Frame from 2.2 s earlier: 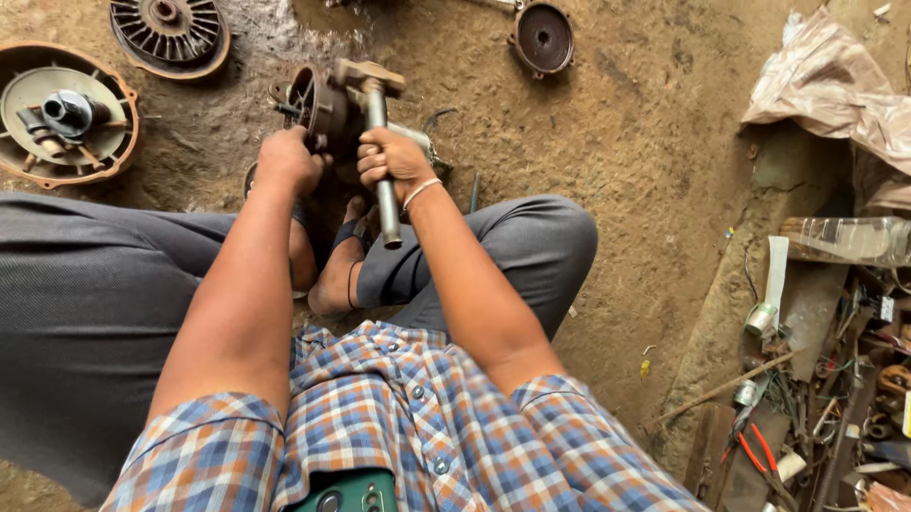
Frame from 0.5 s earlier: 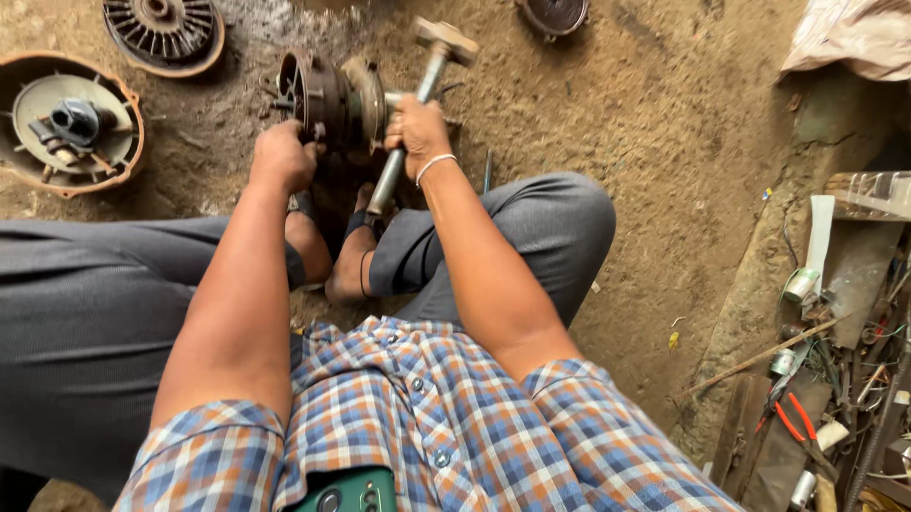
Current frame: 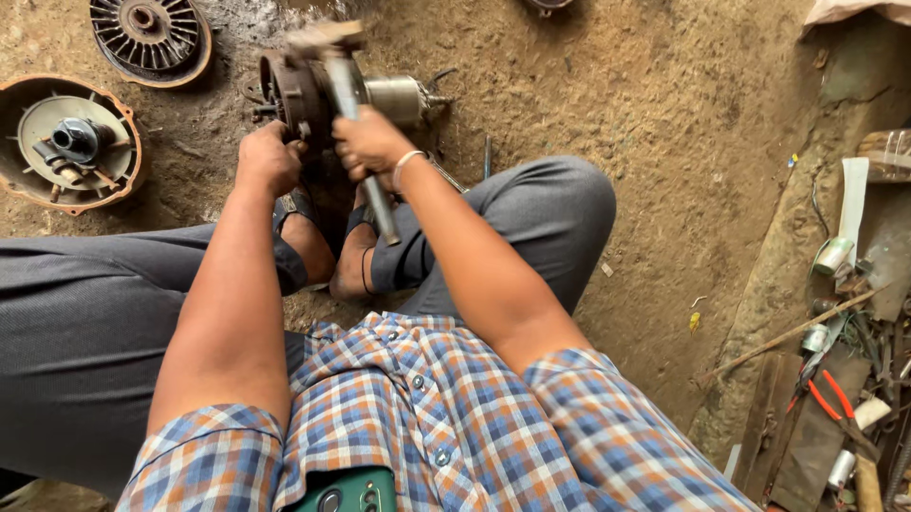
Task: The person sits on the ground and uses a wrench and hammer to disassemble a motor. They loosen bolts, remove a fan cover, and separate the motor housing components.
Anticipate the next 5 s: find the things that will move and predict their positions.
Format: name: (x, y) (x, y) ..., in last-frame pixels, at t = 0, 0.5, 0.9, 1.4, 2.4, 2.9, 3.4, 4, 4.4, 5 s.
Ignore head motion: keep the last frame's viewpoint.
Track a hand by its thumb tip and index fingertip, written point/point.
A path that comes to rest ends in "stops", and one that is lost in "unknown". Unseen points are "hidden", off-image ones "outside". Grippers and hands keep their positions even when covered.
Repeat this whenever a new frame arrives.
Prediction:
metal-handled hammer: (352, 117) (702, 108) hidden hidden hidden hidden hidden hidden hidden hidden
silver combination wrench: hidden hidden hidden hidden hidden hidden hidden hidden (414, 108) (383, 129)
left hand: (301, 143)/(295, 133) (309, 138)/(266, 96) (345, 135)/(341, 124) (357, 126)/(350, 131) (351, 135)/(344, 121) (349, 135)/(341, 114) (346, 132)/(342, 122) (348, 124)/(343, 107) (289, 71)/(256, 52) (276, 67)/(269, 60)
right hand: (324, 121)/(337, 129) (722, 63)/(687, 66) (524, 259)/(532, 254) (454, 201)/(463, 180) (491, 258)/(499, 250) (495, 256)/(500, 251) (500, 254)/(504, 253) (572, 202)/(571, 204) (418, 105)/(430, 107) (371, 130)/(379, 131)

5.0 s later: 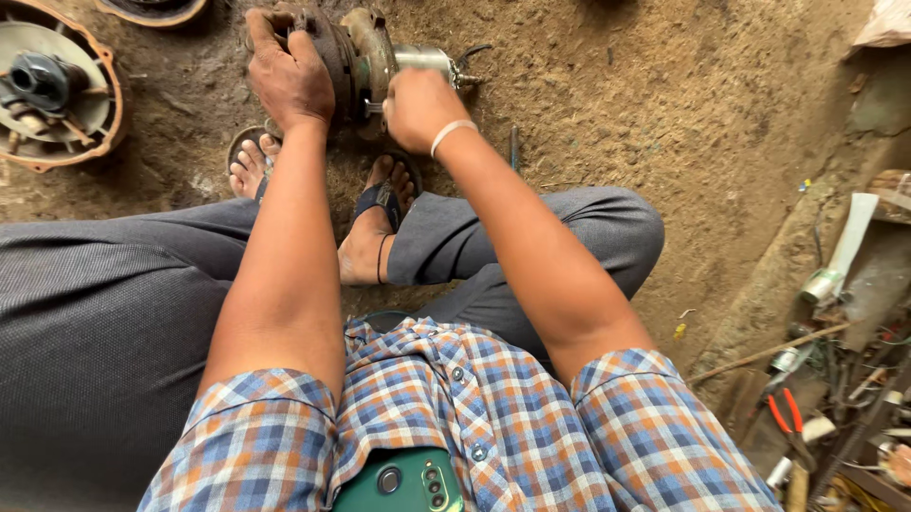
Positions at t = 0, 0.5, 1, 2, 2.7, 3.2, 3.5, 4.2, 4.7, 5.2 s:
silver combination wrench: (404, 108) (453, 80) (416, 104) (400, 159) (399, 97) (384, 141) (361, 168) (407, 91) (395, 113) (393, 158)
right hand: (391, 109)/(398, 109) (432, 72)/(444, 88) (413, 108)/(418, 106) (406, 161)/(421, 163) (395, 84)/(408, 88) (392, 156)/(401, 152) (352, 187)/(367, 184) (397, 72)/(402, 79) (388, 110)/(403, 115) (403, 169)/(413, 164)

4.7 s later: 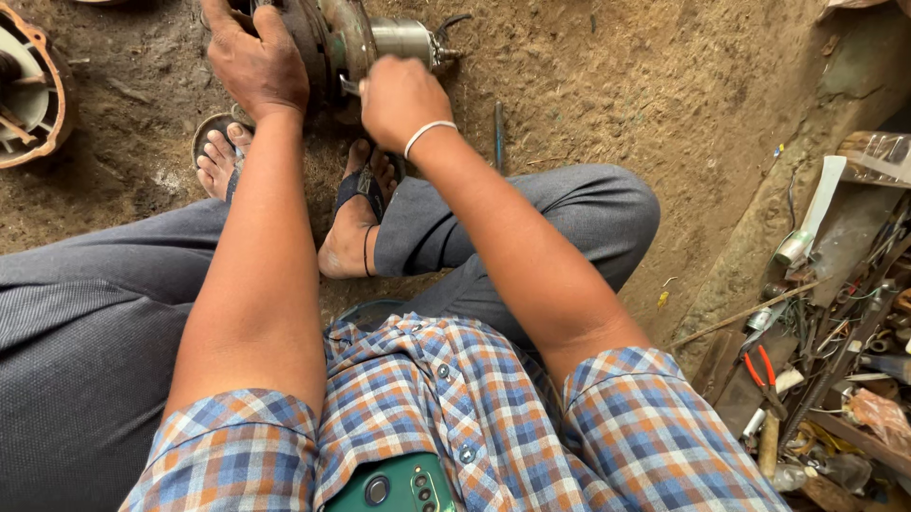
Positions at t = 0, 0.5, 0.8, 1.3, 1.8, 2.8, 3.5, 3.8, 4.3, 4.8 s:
silver combination wrench: (374, 94) (373, 142) (387, 83) (339, 136) (395, 99) (363, 126) (394, 89) (380, 80) (356, 131) (392, 137)
right hand: (367, 90)/(382, 95) (386, 154)/(395, 147) (376, 79)/(393, 81) (334, 151)/(347, 158) (395, 82)/(398, 84) (374, 147)/(381, 139) (396, 91)/(402, 93) (375, 69)/(385, 72) (368, 162)/(372, 155) (401, 144)/(403, 139)

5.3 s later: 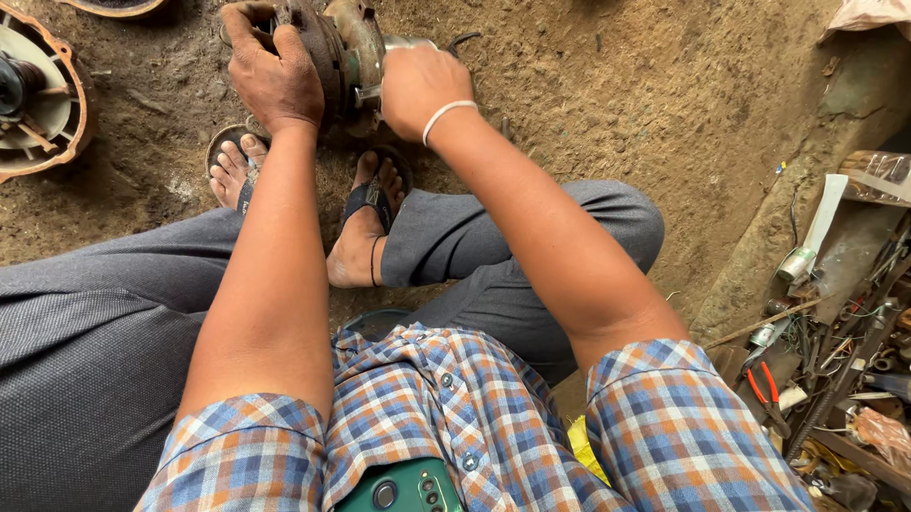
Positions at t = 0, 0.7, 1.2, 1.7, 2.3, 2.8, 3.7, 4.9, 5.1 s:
silver combination wrench: (390, 91) (340, 149) (407, 117) (388, 98) (360, 165) (392, 92) (378, 153) (325, 186) (354, 195)
left hand: (278, 25)/(266, 12) (277, 26)/(261, 11) (280, 18)/(262, 5) (282, 22)/(265, 7) (280, 26)/(262, 14) (284, 25)/(269, 15) (275, 26)/(259, 14) (278, 17)/outside (330, 56)/(319, 30)
right hand: (403, 87)/(406, 79) (317, 193)/(331, 185) (406, 111)/(407, 112) (382, 95)/(398, 94) (368, 187)/(374, 183) (394, 89)/(401, 91) (395, 176)/(394, 167) (316, 200)/(334, 209) (369, 216)/(374, 213)

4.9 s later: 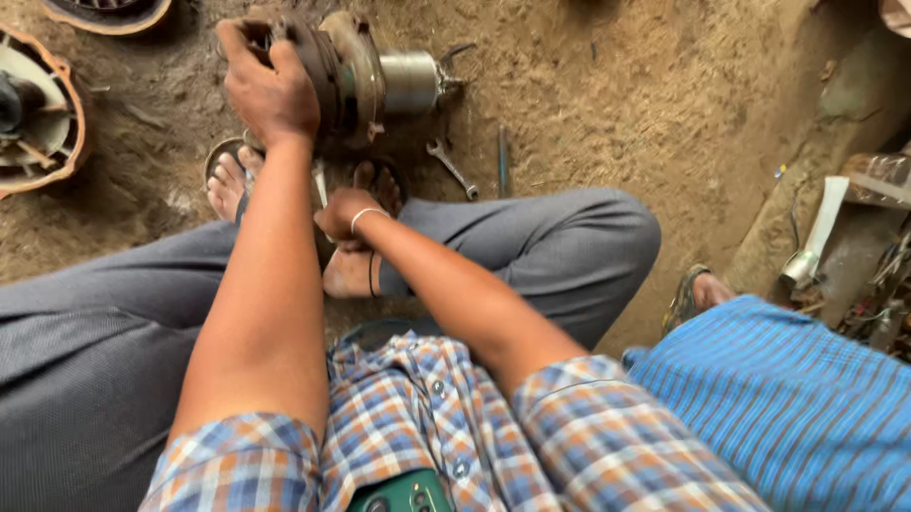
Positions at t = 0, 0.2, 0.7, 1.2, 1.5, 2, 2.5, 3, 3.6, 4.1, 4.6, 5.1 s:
silver combination wrench: (323, 196) (351, 206) (365, 213) (358, 203) (364, 206) (365, 204) (367, 207) (370, 205) (376, 200) (386, 193) (365, 207) (361, 207)
left hand: (274, 32)/(246, 10) (326, 69)/(315, 43) (337, 94)/(329, 92) (346, 106)/(338, 90) (348, 98)/(342, 92) (344, 97)/(339, 90) (353, 103)/(346, 88) (357, 101)/(351, 88) (359, 96)/(352, 70) (368, 93)/(359, 76) (352, 100)/(344, 80) (354, 106)/(343, 78)
right hand: (314, 211)/(332, 219) (367, 226)/(372, 222) (382, 232)/(380, 227) (373, 219)/(372, 215) (376, 223)/(378, 217) (380, 224)/(381, 218) (380, 227)/(383, 221) (383, 221)/(382, 216) (387, 213)/(385, 210) (393, 203)/(394, 197) (377, 222)/(376, 217) (374, 225)/(377, 223)

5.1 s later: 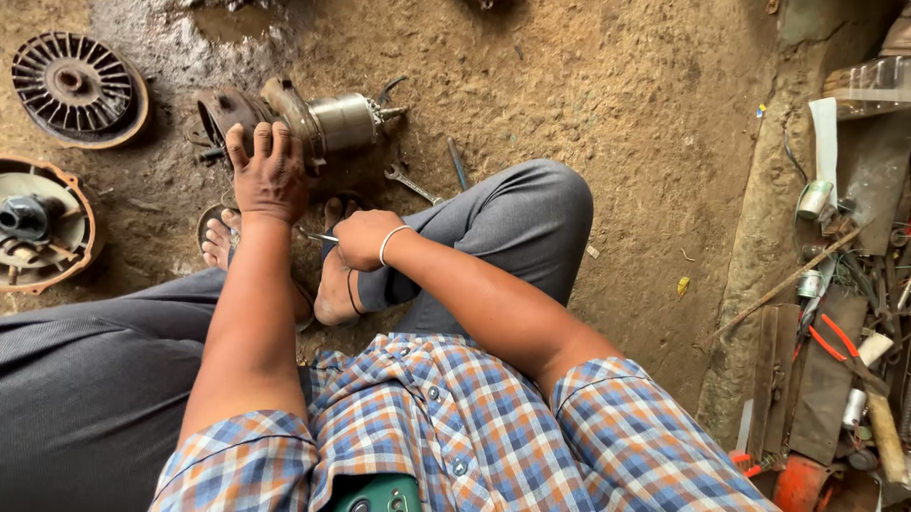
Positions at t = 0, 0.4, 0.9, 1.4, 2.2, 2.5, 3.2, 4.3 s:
silver combination wrench: (335, 239) (340, 239) (339, 239) (338, 239) (339, 238) (342, 238) (340, 181) (350, 133)
left hand: (306, 153)/(290, 132) (299, 143)/(293, 134) (297, 147)/(294, 145) (299, 151)/(292, 141) (306, 150)/(296, 130) (299, 144)/(295, 140) (260, 110)/(190, 97) (242, 71)/(229, 66)
right hand: (348, 251)/(354, 251) (353, 252)/(356, 249) (350, 251)/(352, 246) (352, 250)/(350, 246) (354, 255)/(357, 250) (351, 253)/(355, 249) (339, 184)/(345, 186) (357, 153)/(365, 145)

